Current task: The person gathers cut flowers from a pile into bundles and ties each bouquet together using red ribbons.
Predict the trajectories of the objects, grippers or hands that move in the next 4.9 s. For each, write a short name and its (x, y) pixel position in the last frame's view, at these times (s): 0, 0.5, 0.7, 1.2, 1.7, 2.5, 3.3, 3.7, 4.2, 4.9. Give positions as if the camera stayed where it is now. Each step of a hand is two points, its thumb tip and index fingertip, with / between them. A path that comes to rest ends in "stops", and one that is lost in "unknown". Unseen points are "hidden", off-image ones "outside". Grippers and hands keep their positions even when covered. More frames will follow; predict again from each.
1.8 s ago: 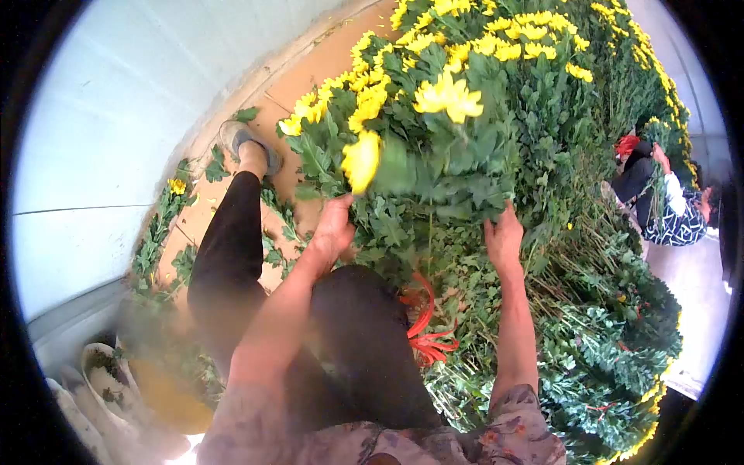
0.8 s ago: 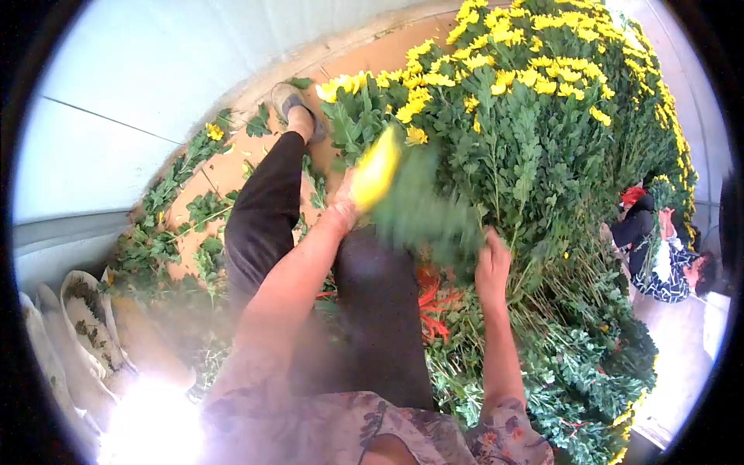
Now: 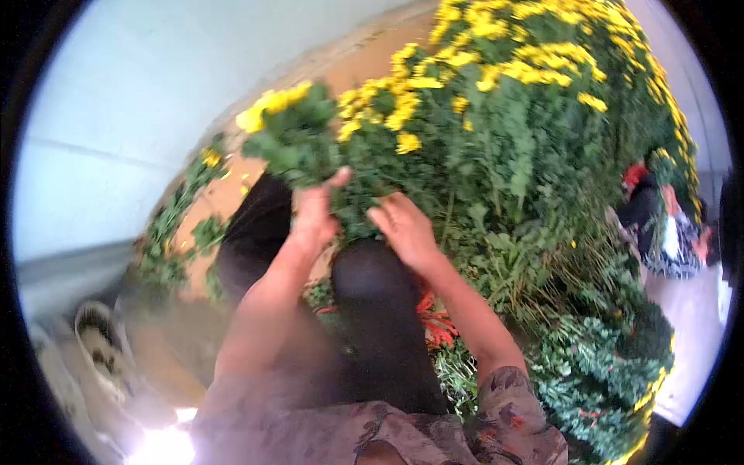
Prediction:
bouquet of yellow chrysanthemums: (343, 186) (378, 180) (387, 180) (390, 184) (377, 173) (354, 160) (373, 167) (334, 168) (323, 225) (297, 234)
yellow chrysanthemum stem: hidden (553, 141) (544, 142) (530, 144) (526, 73) (417, 142) hidden hidden hidden hidden
left hand: (342, 172)/(338, 163) (372, 160)/(365, 149) (391, 164)/(383, 157) (394, 175)/(390, 177) (383, 166)/(385, 163) (369, 159)/(393, 152) (394, 180)/(390, 165) (284, 126)/(294, 119) (293, 182)/(292, 176) (265, 219)/(273, 209)
right hand: (374, 214)/(380, 201) (550, 170)/(563, 167) (532, 173)/(545, 166) (529, 158)/(541, 148) (512, 95)/(543, 93) (409, 179)/(409, 167) (378, 218)/(398, 182) (456, 266)/(461, 258) (510, 245)/(506, 245) (450, 177)/(462, 170)

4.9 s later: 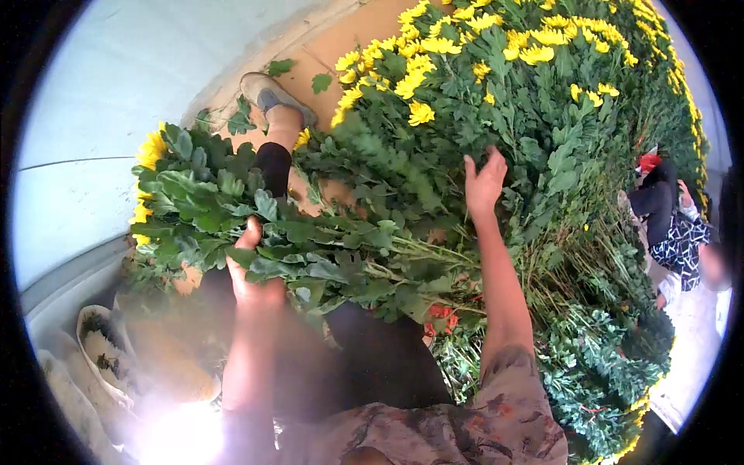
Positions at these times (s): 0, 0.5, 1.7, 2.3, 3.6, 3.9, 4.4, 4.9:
bouquet of yellow chrysanthemums: (291, 238) (287, 250) (313, 227) (316, 180) (252, 238) (249, 238) (250, 232) (259, 204)
yellow chrysanthemum stem: (511, 128) (498, 81) (543, 110) hidden hidden hidden hidden hidden
yellow chrysanthemum stem: hidden hidden hidden hidden (438, 158) (408, 147) (432, 152) (310, 170)
left hand: (249, 225)/(260, 208) (254, 230)/(267, 218) (295, 202)/(301, 177) (267, 187)/(289, 159) (202, 222)/(238, 198) (200, 223)/(241, 197) (220, 220)/(235, 190) (249, 229)/(261, 200)
right hand: (471, 158)/(484, 150) (476, 117)/(483, 107) (539, 187)/(547, 161) (387, 245)/(397, 219) (461, 187)/(462, 188) (442, 192)/(448, 186) (441, 196)/(445, 181) (364, 236)/(354, 223)

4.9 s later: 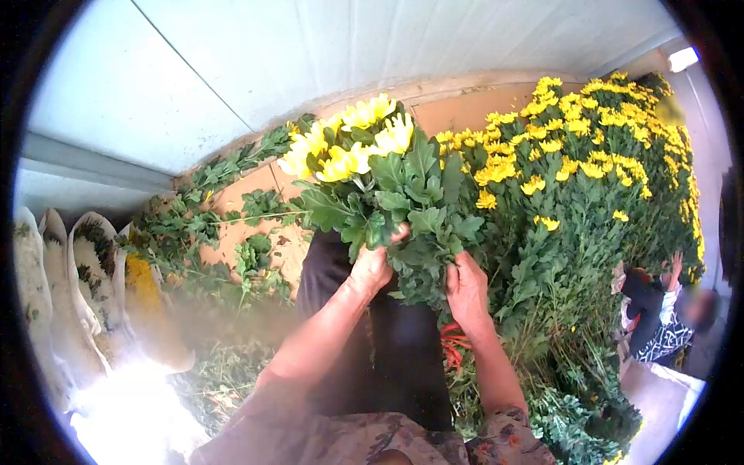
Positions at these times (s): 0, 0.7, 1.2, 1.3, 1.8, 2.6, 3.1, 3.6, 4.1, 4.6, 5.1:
bouquet of yellow chrysanthemums: (395, 215) (416, 234) (418, 228) (414, 227) (417, 225) (416, 217) (399, 176) (382, 265) (377, 241) (385, 250) (377, 238)
yellow chrysanthemum stem: hidden (514, 258) (534, 234) (540, 233) (482, 206) hidden hidden hidden hidden hidden hidden
yellow chrysanthemum stem: hidden hidden hidden hidden hidden hidden hidden (449, 245) (422, 230) (433, 242) (435, 235)
left hand: (403, 227)/(405, 213) (392, 203)/(399, 195) (399, 208)/(398, 195) (395, 208)/(396, 194) (423, 221)/(424, 203) (412, 233)/(420, 214) (388, 205)/(402, 205) (336, 212)/(369, 206) (328, 207)/(373, 199) (327, 214)/(374, 199) (339, 208)/(368, 192)
right hand: (452, 267)/(450, 256) (500, 285)/(507, 281) (525, 255)/(531, 249) (529, 256)/(535, 248) (488, 264)/(499, 235) (452, 284)/(467, 252) (384, 165)/(402, 116) (469, 212)/(473, 209) (434, 257)/(441, 245) (484, 268)/(504, 258) (456, 247)/(464, 235)

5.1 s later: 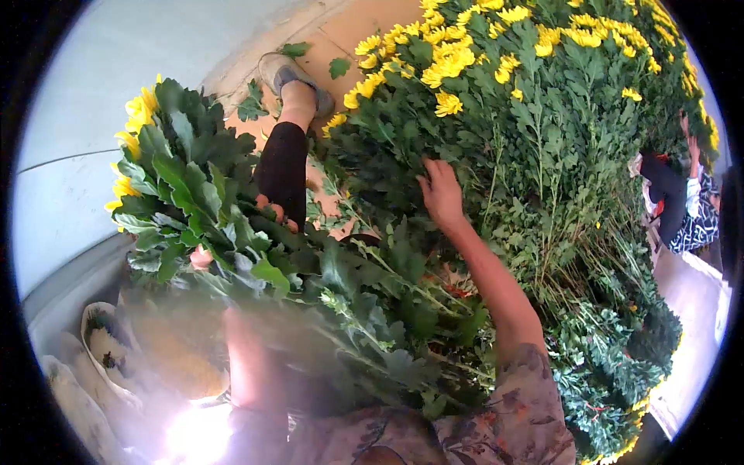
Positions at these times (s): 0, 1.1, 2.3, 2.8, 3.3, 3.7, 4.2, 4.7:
bouquet of yellow chrysanthemums: (267, 250) (295, 202) (299, 200) (313, 206) outside hidden (363, 407) (422, 399)
yellow chrysanthemum stem: hidden hidden (578, 104) (377, 76) hidden hidden hidden hidden
left hand: (193, 249)/(236, 191) (271, 205)/(288, 160) (248, 243)/(277, 201) (295, 216)/(322, 165) outside unknown
right hand: (425, 178)/(430, 160) (392, 291)/(392, 221) (573, 138)/(594, 135) (483, 282)/(494, 216) outside unknown

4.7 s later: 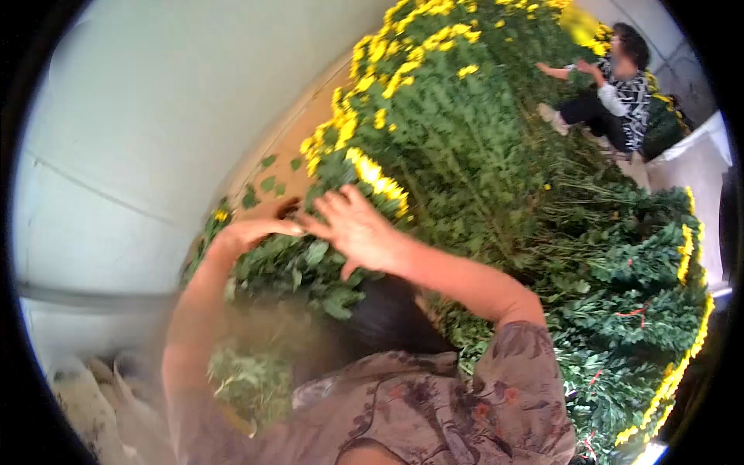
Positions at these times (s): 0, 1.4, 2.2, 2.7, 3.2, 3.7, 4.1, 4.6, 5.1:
bouquet of yellow chrysanthemums: (314, 244) (323, 266) (306, 258) (318, 258) (316, 258) (251, 260) (242, 317) (299, 311) (286, 316)
red ribbon: hidden hidden hidden (419, 249) (469, 229) (348, 215) (327, 251) (303, 293) (282, 258)
left hand: (303, 229)/(299, 197) (325, 309)/(305, 273) (292, 313)/(287, 280) (314, 300)/(304, 265) (313, 294)/(307, 269) (242, 308)/(252, 295) (205, 322)/(236, 311) (323, 306)/(307, 272) (316, 280)/(315, 273)
right hand: (346, 270)/(305, 211) (332, 276)/(320, 270) (354, 277)/(350, 278) (429, 254)/(422, 260) (511, 221)/(501, 221) (323, 262)/(317, 256) (295, 337)/(290, 332) (273, 279)/(279, 286) (280, 248)/(288, 256)

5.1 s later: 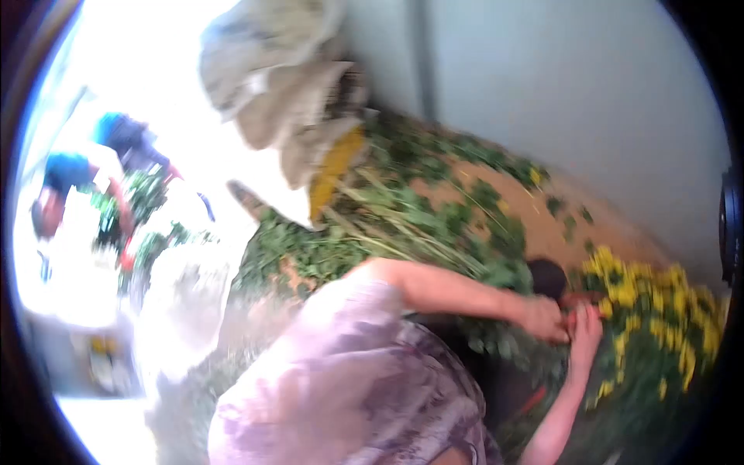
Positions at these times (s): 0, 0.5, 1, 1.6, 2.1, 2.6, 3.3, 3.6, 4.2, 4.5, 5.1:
bouquet of yellow chrysanthemums: (511, 308) (501, 293) (498, 294) (537, 348) (531, 346) (533, 347) (548, 355) (576, 370) (566, 366) (560, 365) (565, 378)
red ribbon: (572, 305) (570, 325) (566, 348) (565, 329) (556, 342) (559, 341) (556, 351) (563, 357) hidden hidden hidden
left hand: (558, 342)/(554, 332) (547, 339)/(547, 334) (551, 353)/(550, 347) (576, 321)/(567, 329) (561, 329)/(571, 325) (561, 327)/(562, 319) (552, 340)/(557, 330) (555, 341)/(553, 332) (576, 322)/(556, 318) (566, 312)/(549, 312) (544, 340)/(544, 342)
right hand: (583, 305)/(575, 311) (564, 285)/(562, 298) (595, 333)/(576, 333) (571, 338)/(575, 335) (566, 335)/(568, 327) (576, 339)/(572, 339) (556, 365)/(557, 369) (570, 369)/(564, 377) (540, 373)/(540, 373) (533, 376)/(536, 377) (558, 359)/(562, 360)

